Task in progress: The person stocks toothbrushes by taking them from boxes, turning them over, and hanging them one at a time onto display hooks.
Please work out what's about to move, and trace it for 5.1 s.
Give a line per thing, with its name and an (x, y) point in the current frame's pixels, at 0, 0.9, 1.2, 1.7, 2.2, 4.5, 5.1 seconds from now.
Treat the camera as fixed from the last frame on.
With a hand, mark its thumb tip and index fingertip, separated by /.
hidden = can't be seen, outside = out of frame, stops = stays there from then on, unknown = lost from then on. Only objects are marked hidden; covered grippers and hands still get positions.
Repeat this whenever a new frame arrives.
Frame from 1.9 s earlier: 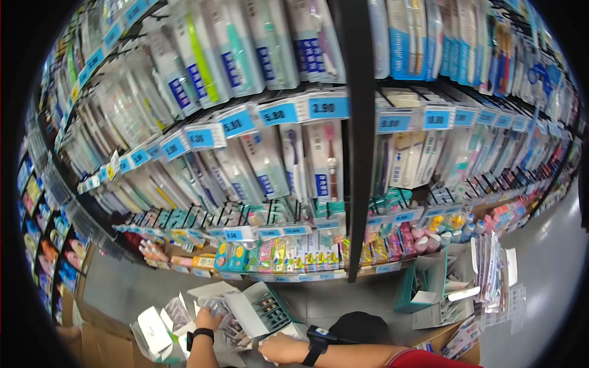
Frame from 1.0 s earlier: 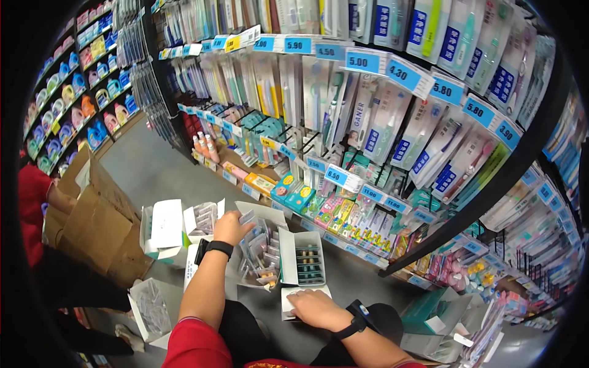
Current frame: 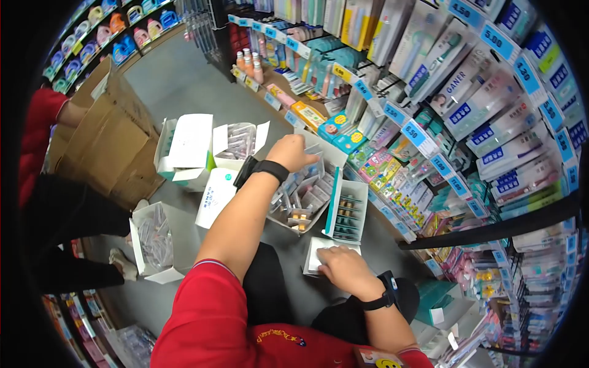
left hand: (316, 158)/(299, 149) (321, 162)/(304, 151) (317, 165)/(302, 152) (307, 177)/(297, 151) (290, 176)/(283, 157) (289, 172)/(293, 155) (301, 166)/(290, 155)
right hand: (323, 268)/(325, 259) (322, 267)/(323, 260) (327, 268)/(330, 269) (324, 269)/(328, 268) (323, 271)/(327, 268) (333, 262)/(330, 255) (327, 270)/(330, 256)

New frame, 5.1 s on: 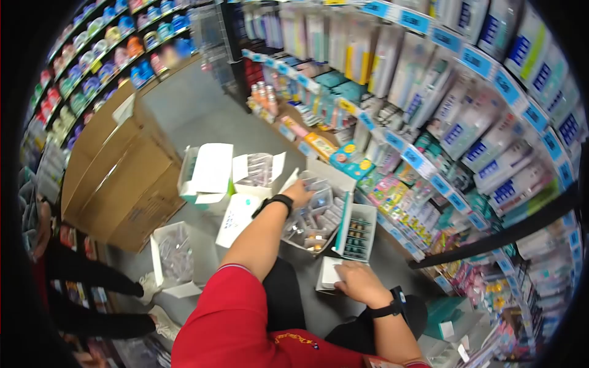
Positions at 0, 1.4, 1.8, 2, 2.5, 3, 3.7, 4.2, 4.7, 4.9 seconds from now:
teal toothbrush box with white lid: (189, 176) (189, 176) (189, 176) (189, 176) (189, 176) (187, 171) (192, 171) (185, 169) (180, 185) (184, 192)
left hand: (314, 192)/(304, 183) (238, 202)/(238, 204) (196, 184)/(183, 180) (218, 181)/(208, 171) (239, 192)/(239, 186) (186, 183)/(187, 180) (189, 184)/(190, 183) (183, 177)/(174, 172) (189, 203)/(185, 193) (187, 212)/(185, 200)
right hand: (337, 284)/(340, 271) (304, 242)/(305, 238) (298, 246)/(298, 243) (292, 243)/(294, 241) (297, 244)/(299, 241) (299, 242)/(300, 239) (299, 244)/(300, 241) (296, 245)/(298, 242) stops

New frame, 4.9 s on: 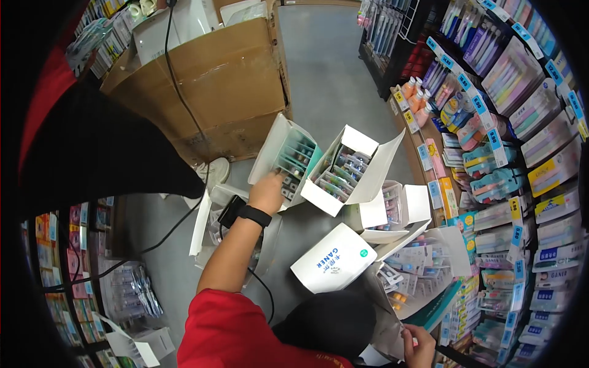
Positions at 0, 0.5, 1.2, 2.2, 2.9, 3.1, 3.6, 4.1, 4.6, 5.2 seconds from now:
teal toothbrush box with white lid: (291, 166) (284, 169) (277, 164) (273, 160) (435, 244) (485, 307) (469, 321) (460, 321) (468, 322) (462, 299)
teal-carded yellow children's toothbrush pack: hidden hidden hidden hidden hidden hidden hidden hidden outside (494, 358)
left hand: (282, 192)/(285, 175) (285, 195)/(285, 188) (296, 193)/(296, 184) (290, 188)/(287, 185) (386, 329)/(397, 316) (446, 367)/(454, 358) (440, 360)/(441, 354) (438, 355)/(442, 346) (448, 352)/(446, 347) (446, 337)/(444, 333)
right hand: (411, 331)/(410, 326) (411, 331)/(410, 326) (410, 333)/(410, 327) (416, 334)/(417, 329) (438, 359)/(442, 351) outside outside outside/(474, 367) outside unknown

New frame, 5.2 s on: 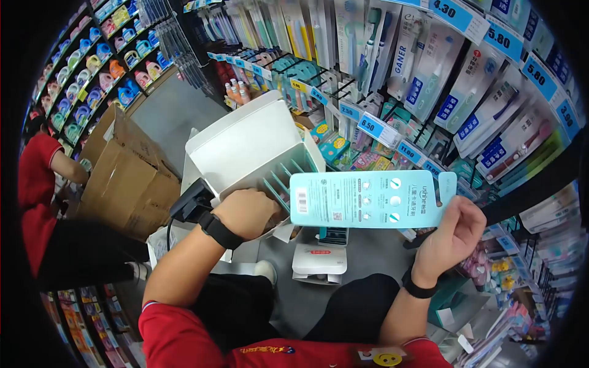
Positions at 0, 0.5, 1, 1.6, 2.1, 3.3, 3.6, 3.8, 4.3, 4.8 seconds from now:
teal-carded yellow children's toothbrush pack: (370, 199) (363, 201) (365, 200) (371, 247) (391, 258) (345, 229) (332, 238) (326, 244) (319, 239) (323, 242)
left hand: (261, 217)/(270, 216) (254, 216)/(267, 215) (260, 210)/(264, 204) (254, 196)/(249, 193) (334, 242)/(332, 238) (318, 254)/(315, 253) (301, 263)/(299, 260) (293, 270)/(292, 263) (289, 261)/(287, 261) (293, 268)/(291, 264)
right hand: (455, 203)/(462, 206) (444, 195)/(448, 196) (444, 193)/(447, 195) (410, 188)/(410, 185) (410, 189)/(407, 180) (377, 163)/(381, 153) (378, 152)/(381, 147) (382, 147)/(387, 145) (387, 145)/(385, 149) (390, 152)/(388, 159)

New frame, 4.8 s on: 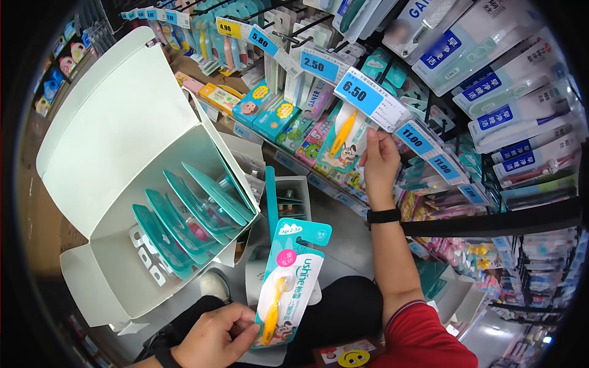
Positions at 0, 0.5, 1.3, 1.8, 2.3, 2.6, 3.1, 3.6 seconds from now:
teal-carded yellow children's toothbrush pack: (290, 282) (288, 284) (293, 286) (291, 265) (299, 262) (298, 271) (308, 264) (304, 252)
teal-carded yellow children's toothbrush pack: (352, 124) (354, 130) (335, 191) (354, 229) (385, 255) (418, 263) (430, 264) (408, 273)
left hand: (259, 333)/(253, 325) (258, 334)/(253, 325) (261, 330)/(257, 328) (265, 311)/(262, 306) (270, 307)/(268, 302) (269, 298)/(275, 290) (288, 306)/(305, 299) (279, 266)/(296, 274)
right hand: (372, 130)/(366, 139) (375, 137)/(371, 136) (356, 194)/(355, 193) (378, 235)/(374, 233) (389, 247)/(381, 245) (424, 249)/(389, 270) (436, 249)/(412, 268) (413, 264)/(398, 269)

